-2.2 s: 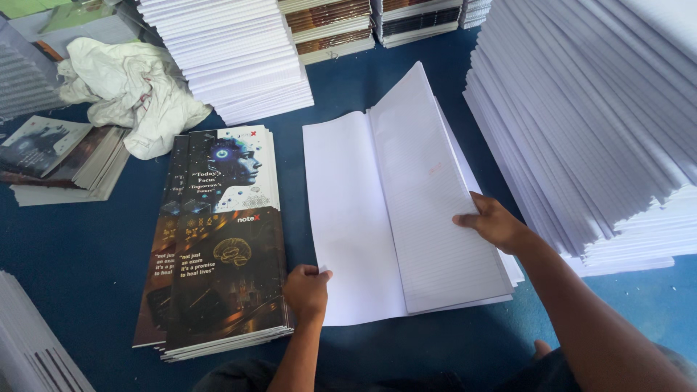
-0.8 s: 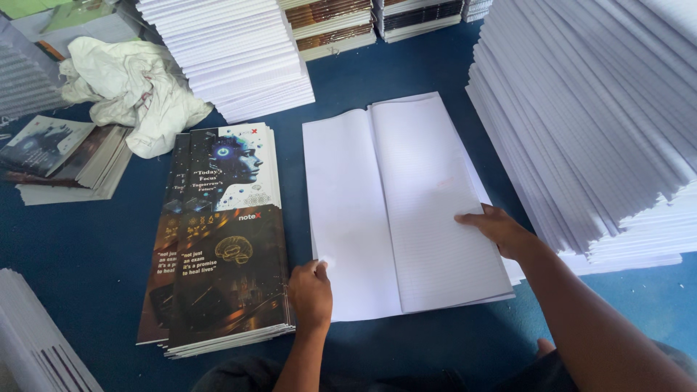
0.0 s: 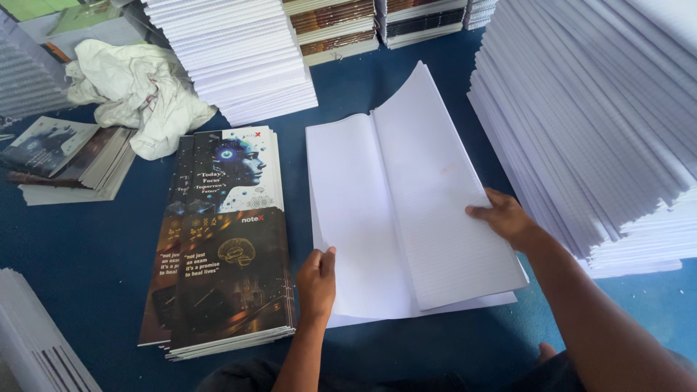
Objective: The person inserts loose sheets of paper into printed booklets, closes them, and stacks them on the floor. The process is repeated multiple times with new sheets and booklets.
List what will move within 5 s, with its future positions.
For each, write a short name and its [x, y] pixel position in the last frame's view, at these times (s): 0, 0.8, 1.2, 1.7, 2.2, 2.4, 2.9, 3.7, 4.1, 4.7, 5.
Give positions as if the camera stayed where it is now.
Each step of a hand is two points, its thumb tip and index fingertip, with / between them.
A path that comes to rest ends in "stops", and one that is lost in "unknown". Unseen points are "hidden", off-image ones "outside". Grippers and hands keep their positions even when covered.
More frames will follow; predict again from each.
bundle of white ruled sheets with index page: [405, 207] [435, 197] [436, 202] [429, 207] [408, 209] [406, 207] [404, 202] [402, 203] [401, 205] [395, 221] [395, 227]
left hand: [333, 250]/[329, 273] [409, 213]/[413, 209] [407, 236]/[400, 222] [388, 222]/[391, 223] [363, 226]/[369, 220] [363, 221]/[365, 211] [359, 215]/[359, 206] [352, 212]/[368, 216] [356, 213]/[368, 220] [370, 232]/[372, 233] [369, 238]/[373, 238]
right hand: [468, 210]/[475, 195] [466, 210]/[469, 195] [461, 205]/[467, 202] [456, 206]/[461, 208] [440, 207]/[431, 204] [438, 208]/[432, 202] [435, 207]/[428, 201] [436, 204]/[428, 200] [432, 207]/[426, 204] [426, 218]/[420, 222] [421, 208]/[423, 230]

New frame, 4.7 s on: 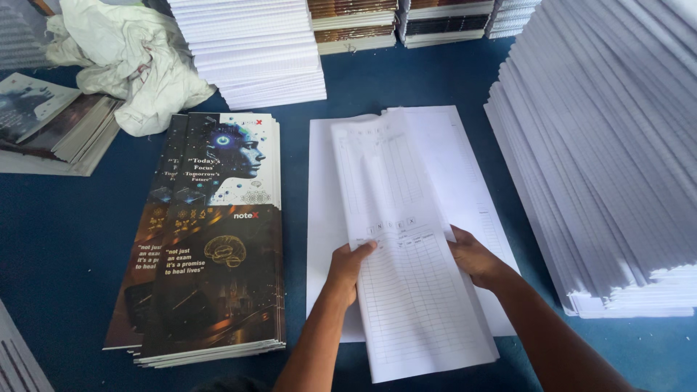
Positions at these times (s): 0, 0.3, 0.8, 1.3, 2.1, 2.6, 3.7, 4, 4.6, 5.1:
bundle of white ruled sheets with index page: [401, 235] [400, 240] [397, 235] [398, 240] [406, 234] [414, 236] [422, 230] [445, 207] [461, 196] [427, 215]
dark printed noteX booklet cover: [221, 221] [221, 221] [221, 221] [221, 221] [221, 221] [231, 219] [295, 216] [334, 217] [346, 215] [364, 217]
left hand: [373, 245]/[374, 244] [371, 250]/[375, 249] [368, 243]/[369, 243] [371, 249]/[371, 247] [346, 238]/[348, 238] [299, 253]/[251, 227] [340, 235]/[324, 223] [376, 237]/[362, 231] [387, 227]/[383, 229] [411, 235]/[401, 230]
right hand: [435, 235]/[426, 238] [430, 224]/[428, 246] [425, 228]/[436, 232] [420, 252]/[422, 251] [423, 249]/[431, 236] [429, 252]/[434, 240] [437, 245]/[443, 232] [466, 224]/[472, 208] [479, 215]/[484, 201] [429, 234]/[429, 223]

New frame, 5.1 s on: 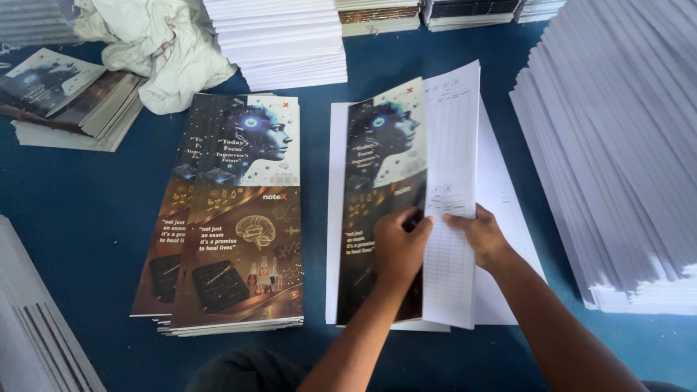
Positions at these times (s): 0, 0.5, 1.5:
dark printed noteX booklet cover: [384, 198] [409, 202] [412, 190]
left hand: [432, 218]/[421, 213] [367, 216]/[356, 208] [359, 211]/[354, 191]

